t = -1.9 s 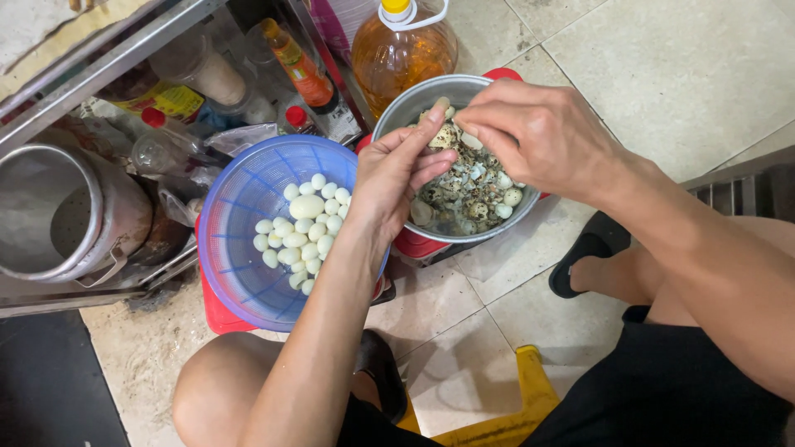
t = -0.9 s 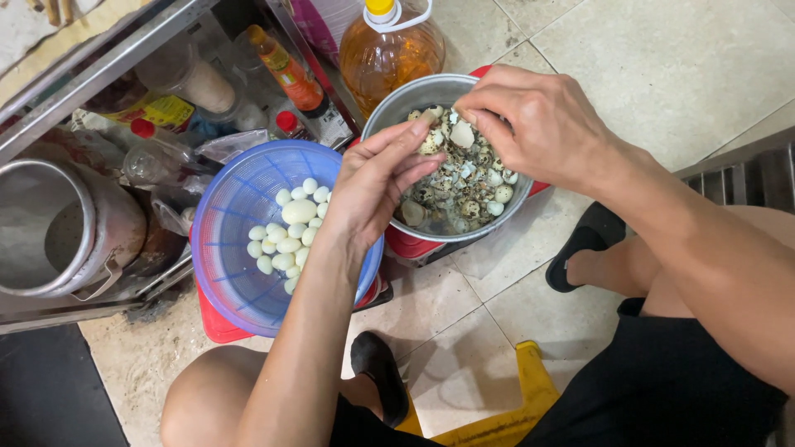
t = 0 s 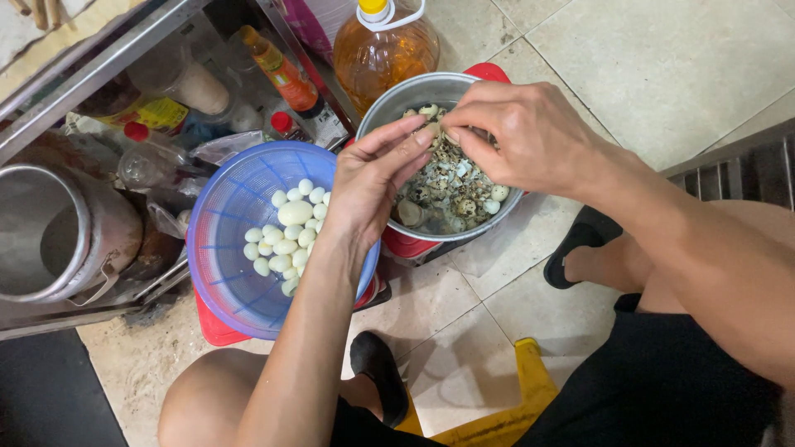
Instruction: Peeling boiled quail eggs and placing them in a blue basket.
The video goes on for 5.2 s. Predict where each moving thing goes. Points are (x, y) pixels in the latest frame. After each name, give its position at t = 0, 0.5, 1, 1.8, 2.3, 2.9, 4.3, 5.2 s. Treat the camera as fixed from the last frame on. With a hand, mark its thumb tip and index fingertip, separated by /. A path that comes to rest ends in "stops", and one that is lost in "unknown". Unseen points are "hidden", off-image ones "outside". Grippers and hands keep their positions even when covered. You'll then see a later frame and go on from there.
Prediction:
quail egg: (430, 134) (429, 137) (435, 132) (411, 134) (421, 142) (426, 141) (398, 121) hidden
left hand: (418, 139)/(421, 119) (410, 147)/(420, 118) (417, 145)/(422, 122) (430, 147)/(420, 116) (439, 149)/(428, 122) (442, 153)/(429, 124) (407, 136)/(405, 101) (428, 139)/(431, 135)
right hand: (456, 135)/(453, 125) (469, 117)/(465, 110) (464, 136)/(454, 121) (467, 135)/(452, 121) (451, 149)/(445, 132) (459, 140)/(454, 131) (481, 115)/(477, 109) (464, 200)/(454, 188)

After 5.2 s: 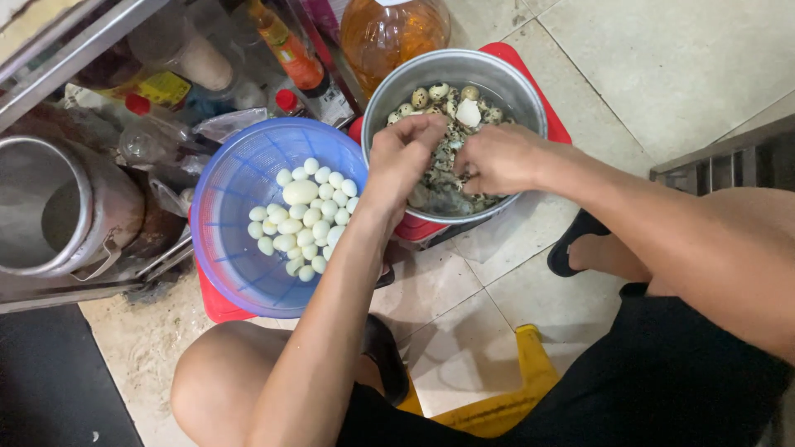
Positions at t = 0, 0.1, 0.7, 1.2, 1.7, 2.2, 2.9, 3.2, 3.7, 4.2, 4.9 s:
quail egg: hidden hidden (434, 118) (427, 117) (433, 123) (416, 113) (394, 113) (392, 117) (430, 114) (430, 110) (423, 116)
left hand: (439, 124)/(441, 120) (441, 127)/(444, 124) (449, 118)/(448, 98) (445, 125)/(432, 97) (453, 124)/(440, 107) (439, 121)/(423, 92) (381, 98)/(393, 83) (383, 102)/(397, 91) (422, 106)/(426, 72) (426, 113)/(432, 92) (404, 108)/(423, 91)
right hand: (472, 188)/(462, 176) (470, 198)/(472, 181) (453, 141)/(435, 98) (455, 123)/(449, 108) (464, 120)/(461, 114) (470, 111)/(463, 103) (492, 80)/(487, 70) (490, 81)/(489, 67) (451, 120)/(439, 98) (458, 120)/(442, 91) (470, 110)/(454, 86)

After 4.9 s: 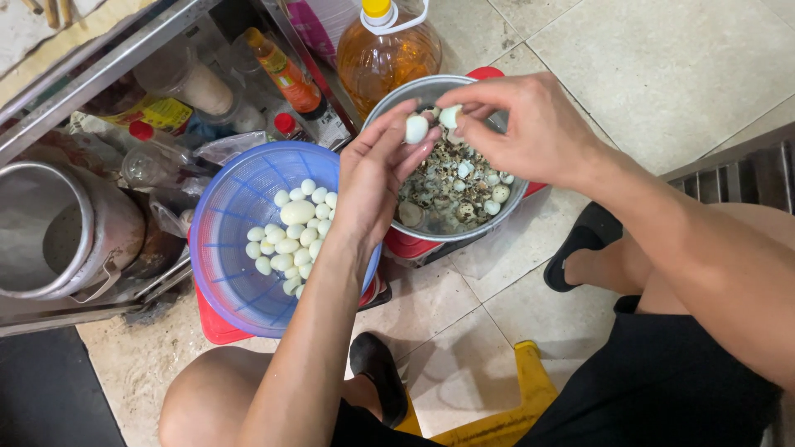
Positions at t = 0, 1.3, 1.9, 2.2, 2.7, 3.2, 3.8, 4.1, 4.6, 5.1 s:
quail egg: hidden (434, 162) (431, 132) (444, 124) (427, 127) (420, 128) (430, 133) stops
left hand: (397, 121)/(416, 104) (425, 145)/(437, 150) (415, 125)/(427, 113) (428, 121)/(439, 114) (411, 109)/(434, 113) (404, 107)/(424, 120) (410, 114)/(430, 122) (413, 126)/(430, 112) (414, 128)/(423, 115) (417, 131)/(426, 118)
right hand: (460, 123)/(445, 101) (448, 176)/(435, 147) (444, 140)/(437, 116) (449, 137)/(437, 109) (440, 126)/(441, 113) (445, 127)/(437, 117) (457, 118)/(452, 108) (463, 110)/(457, 102) (457, 128)/(450, 118) (462, 123)/(453, 113)

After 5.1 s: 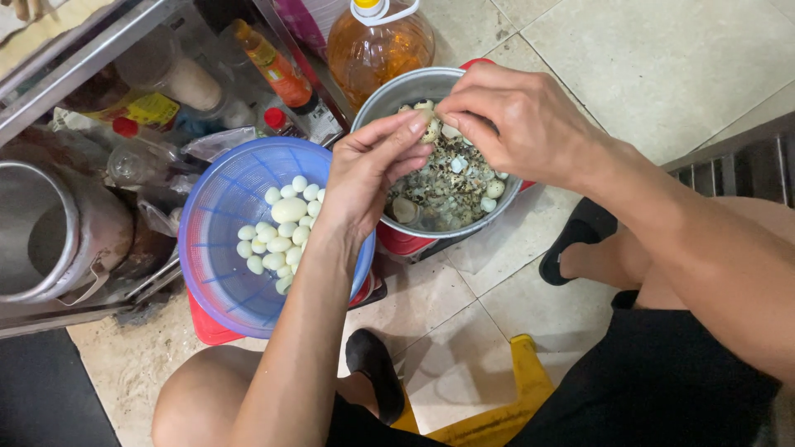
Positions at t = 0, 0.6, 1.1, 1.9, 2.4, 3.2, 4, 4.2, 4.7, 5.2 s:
quail egg: (429, 128) (425, 132) (429, 130) (412, 135) (421, 141) (384, 154) hidden hidden hidden hidden
quail egg: hidden hidden hidden hidden hidden hidden (453, 160) (445, 128) (441, 122) (426, 134)
left hand: (412, 129)/(420, 115) (408, 132)/(413, 113) (411, 132)/(417, 116) (428, 145)/(420, 118) (433, 151)/(426, 130) (389, 136)/(401, 124) (376, 158)/(370, 152) (425, 124)/(447, 128) (416, 124)/(436, 109) (408, 118)/(429, 109)
right hand: (456, 120)/(447, 110) (454, 125)/(448, 112) (457, 128)/(453, 117) (445, 141)/(439, 122) (448, 137)/(445, 127) (463, 101)/(466, 99) (453, 176)/(451, 158) (447, 147)/(440, 121) (442, 138)/(433, 104) (440, 123)/(439, 113)

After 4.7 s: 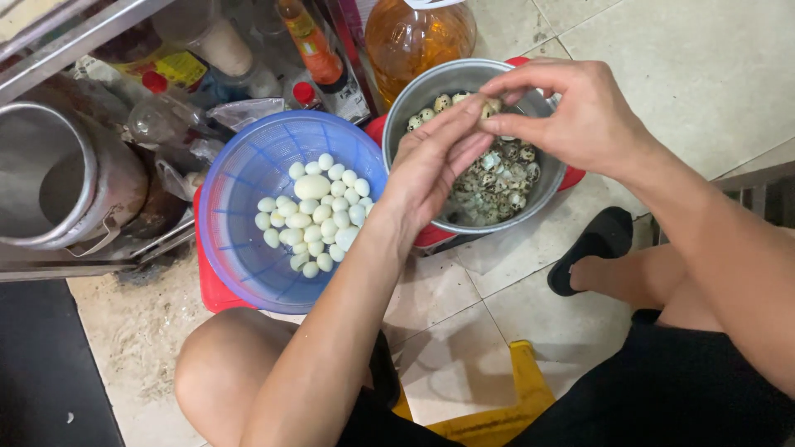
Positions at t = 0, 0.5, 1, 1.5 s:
quail egg: (489, 109) (474, 119) (466, 122) (469, 124)
left hand: (463, 109)/(482, 97) (458, 101)/(477, 95) (452, 103)/(467, 110) (453, 105)/(465, 120)
right hand: (491, 125)/(486, 90) (492, 109)/(491, 99) (495, 123)/(490, 113) (498, 123)/(495, 114)

